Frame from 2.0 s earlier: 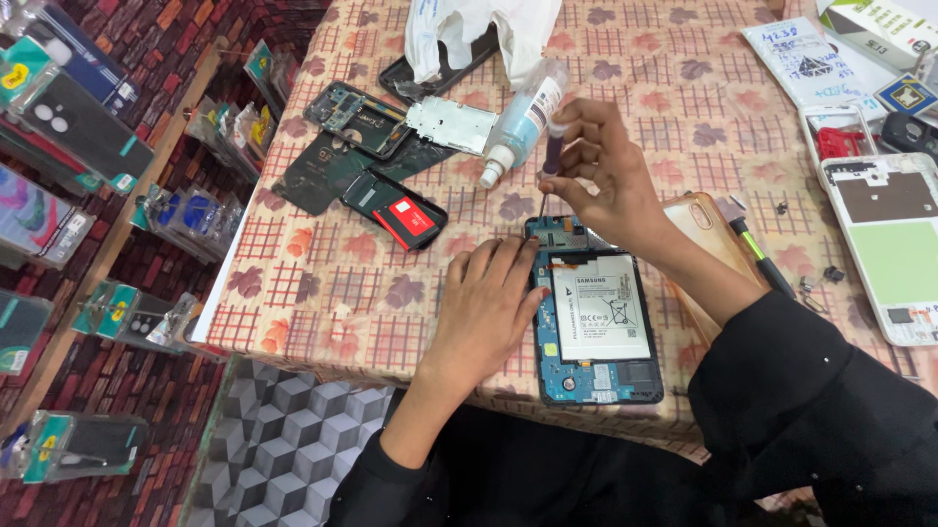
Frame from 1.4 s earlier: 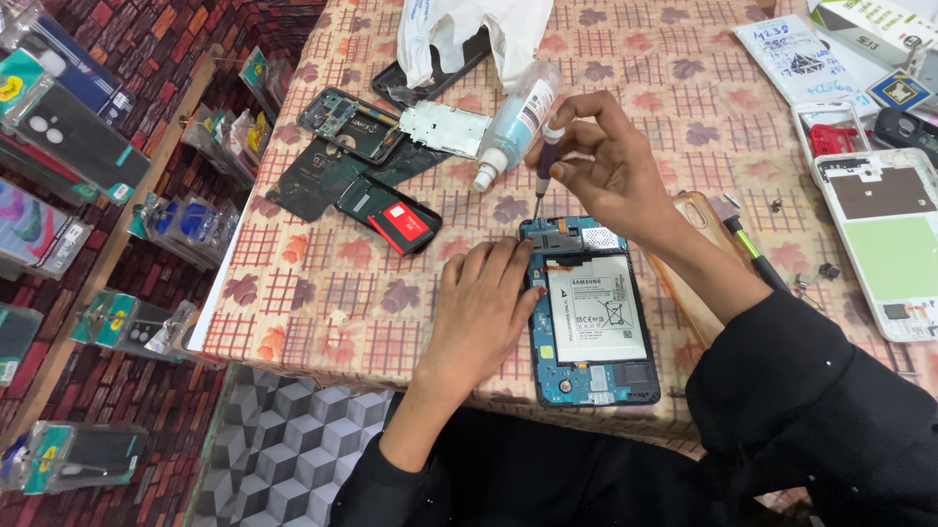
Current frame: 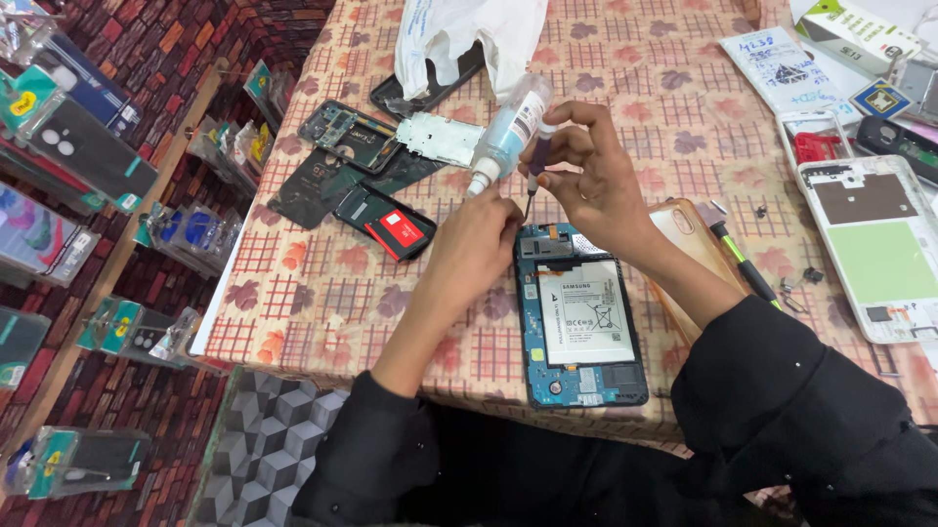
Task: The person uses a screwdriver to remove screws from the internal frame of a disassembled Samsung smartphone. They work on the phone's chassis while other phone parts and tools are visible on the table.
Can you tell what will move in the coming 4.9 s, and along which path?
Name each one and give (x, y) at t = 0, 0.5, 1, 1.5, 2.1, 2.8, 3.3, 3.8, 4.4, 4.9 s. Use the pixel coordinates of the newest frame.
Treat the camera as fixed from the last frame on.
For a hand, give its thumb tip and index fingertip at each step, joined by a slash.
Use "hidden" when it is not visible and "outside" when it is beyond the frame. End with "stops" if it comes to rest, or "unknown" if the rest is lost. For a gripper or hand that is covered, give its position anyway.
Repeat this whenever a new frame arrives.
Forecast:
purple-handled precision screwdriver: (536, 161) (566, 146) (665, 77) (681, 76) (546, 214) (575, 172) (602, 159) (608, 153) (596, 158) (578, 185)
left hand: (515, 226)/(515, 226) (519, 225)/(517, 215) (599, 248)/(611, 234) (643, 253)/(643, 241) (490, 295)/(500, 254) (507, 306)/(500, 264) (508, 307)/(504, 261) (513, 309)/(509, 260) (526, 367)/(539, 349) (561, 472)/(573, 460)
right hand: (543, 178)/(550, 123) (572, 159)/(592, 95) (661, 92)/(730, 18) (677, 93)/(745, 26) (539, 234)/(557, 161) (582, 168)/(604, 121) (613, 149)/(637, 107) (621, 141)/(648, 99) (602, 145)/(621, 116) (602, 170)/(597, 162)

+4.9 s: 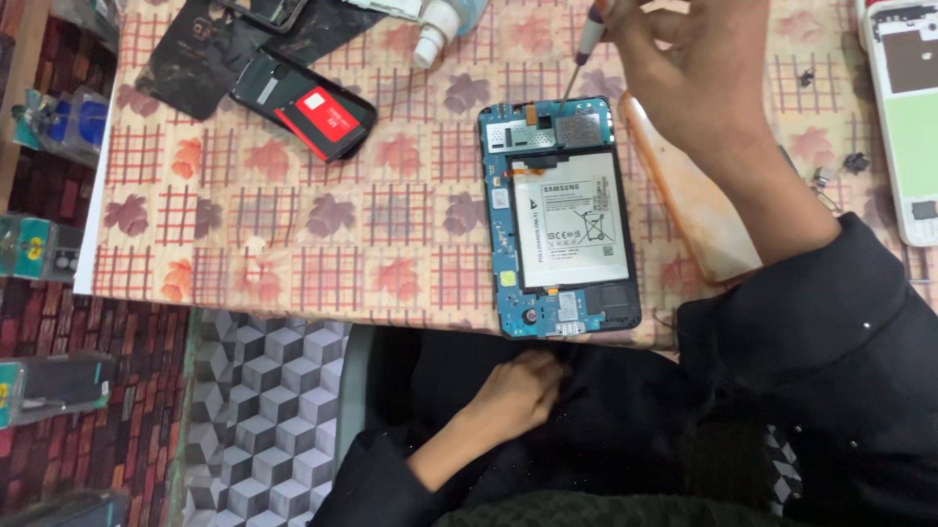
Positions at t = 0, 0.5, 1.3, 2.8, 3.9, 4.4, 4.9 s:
purple-handled precision screwdriver: (589, 37) outside hidden outside (708, 30) (653, 67) (633, 79)
blue C-shaped circuit board: (501, 220) (501, 220) (501, 220) (499, 191) (536, 216) (520, 215) (519, 214)
left hand: (552, 386)/(564, 373) (576, 351)/(575, 349) (735, 345)/(744, 321) (525, 293)/(523, 245) (611, 369)/(616, 329) (558, 362)/(564, 301) (558, 357)/(544, 289)
right hand: (627, 8)/outside outside unknown

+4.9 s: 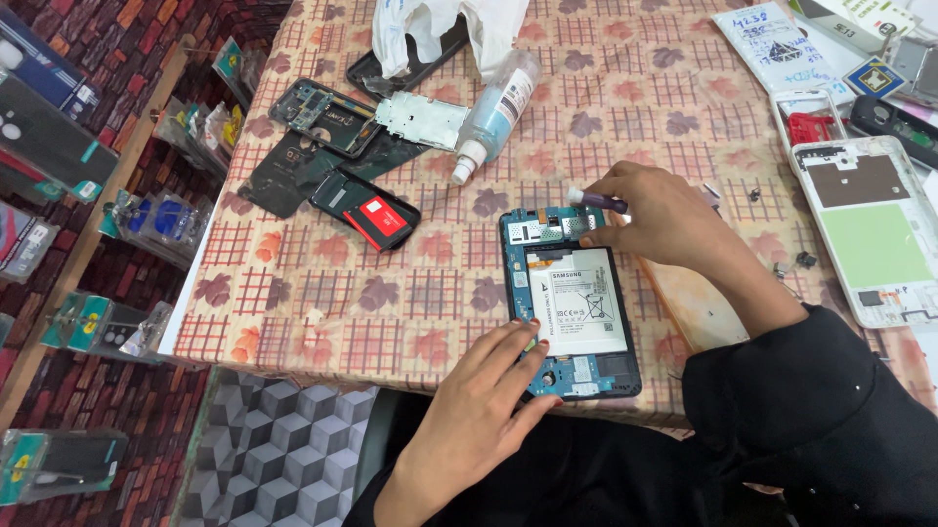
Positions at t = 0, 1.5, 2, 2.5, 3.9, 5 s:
left hand: (553, 405)/(541, 348) (541, 388)/(529, 274) (561, 396)/(571, 292) (565, 385)/(565, 291) (543, 394)/(548, 365) (561, 399)/(587, 383)

